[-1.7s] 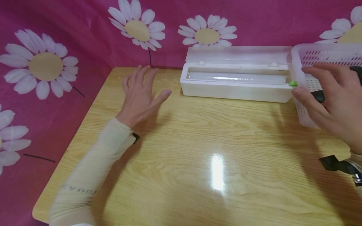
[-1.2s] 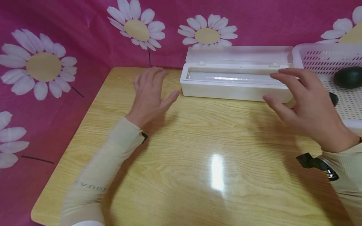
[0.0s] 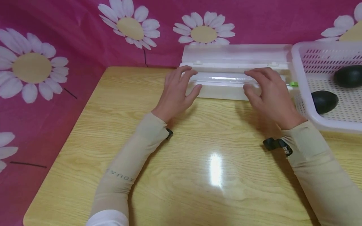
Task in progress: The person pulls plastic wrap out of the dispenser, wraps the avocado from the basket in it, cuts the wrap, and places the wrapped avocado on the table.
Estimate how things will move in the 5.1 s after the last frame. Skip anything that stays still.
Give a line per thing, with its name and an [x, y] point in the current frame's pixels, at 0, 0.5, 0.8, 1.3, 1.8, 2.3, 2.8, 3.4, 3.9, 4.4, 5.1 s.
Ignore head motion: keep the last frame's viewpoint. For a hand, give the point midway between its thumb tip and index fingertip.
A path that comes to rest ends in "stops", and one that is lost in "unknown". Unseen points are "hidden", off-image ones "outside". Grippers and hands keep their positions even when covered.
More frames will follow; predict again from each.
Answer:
left hand: [199, 81] [209, 75] [211, 76] [210, 82] [209, 84] [206, 84] [208, 80] [208, 77] [208, 75] [209, 71] [208, 71]
right hand: [245, 80] [242, 79] [245, 79] [244, 83] [244, 84] [249, 83] [251, 81] [252, 78] [253, 76] [253, 73] [258, 78]

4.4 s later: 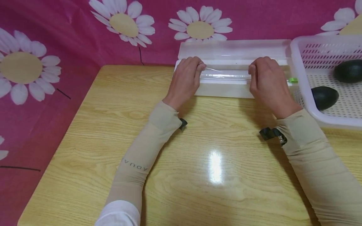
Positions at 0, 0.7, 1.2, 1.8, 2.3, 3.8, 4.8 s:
clear plastic wrap: [227, 73] [228, 73] [233, 73] [235, 73] stops
left hand: [206, 69] [205, 69] [205, 69] [206, 79] [201, 74] [199, 67] [199, 67]
right hand: [251, 70] [256, 74] [269, 73] [272, 73] [273, 71] [275, 70] [287, 70]

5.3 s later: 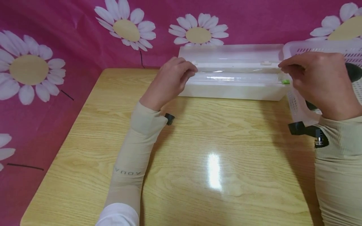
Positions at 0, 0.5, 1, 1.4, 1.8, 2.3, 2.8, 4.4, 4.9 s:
clear plastic wrap: [235, 74] [233, 74] [234, 71] [235, 69] [235, 67] [235, 64] [237, 62] [245, 63] [246, 84]
left hand: [197, 75] [194, 74] [192, 69] [191, 66] [188, 63] [186, 58] [182, 54] [166, 52] [170, 87]
right hand: [283, 69] [283, 69] [286, 65] [290, 60] [295, 59] [301, 52] [312, 46] unknown

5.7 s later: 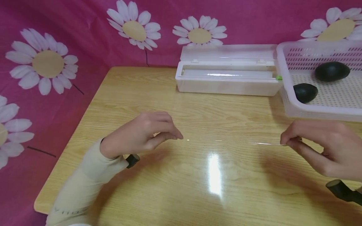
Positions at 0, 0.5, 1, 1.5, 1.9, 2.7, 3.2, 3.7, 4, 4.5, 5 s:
clear plastic wrap: [231, 113] [229, 115] [228, 118] [227, 119] [226, 119] [226, 120] [226, 116] stops
left hand: [181, 138] [180, 144] [186, 152] [188, 152] [188, 153] [188, 154] [195, 136] [195, 122] [197, 121] stops
right hand: [283, 143] [279, 151] [263, 157] [258, 158] [254, 159] [256, 163] [251, 145] [250, 131] [257, 120] [278, 90] [300, 76]

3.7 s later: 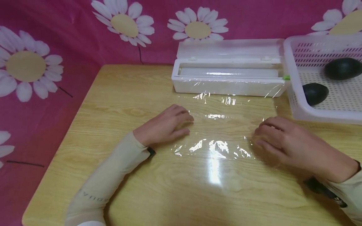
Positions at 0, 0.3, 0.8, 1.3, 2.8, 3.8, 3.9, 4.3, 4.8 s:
dark avocado: [315, 94] [315, 94] [315, 94] [315, 94] [318, 98] [318, 95] [318, 92] [322, 81] [322, 76]
right hand: [254, 138] [263, 127] [288, 94] [311, 76] [307, 97] [310, 93] [311, 91] [315, 77] [310, 69]

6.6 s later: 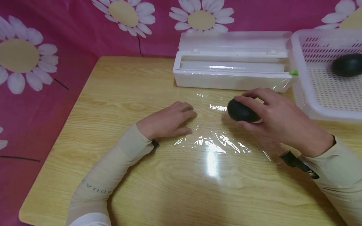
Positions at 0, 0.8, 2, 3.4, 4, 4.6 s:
dark avocado: [244, 110] [231, 120] stops
left hand: [196, 123] [196, 122] [196, 122] [197, 130] [185, 152] [182, 147]
right hand: [237, 110] [226, 122] [226, 122] [250, 132] [274, 159] [274, 158]

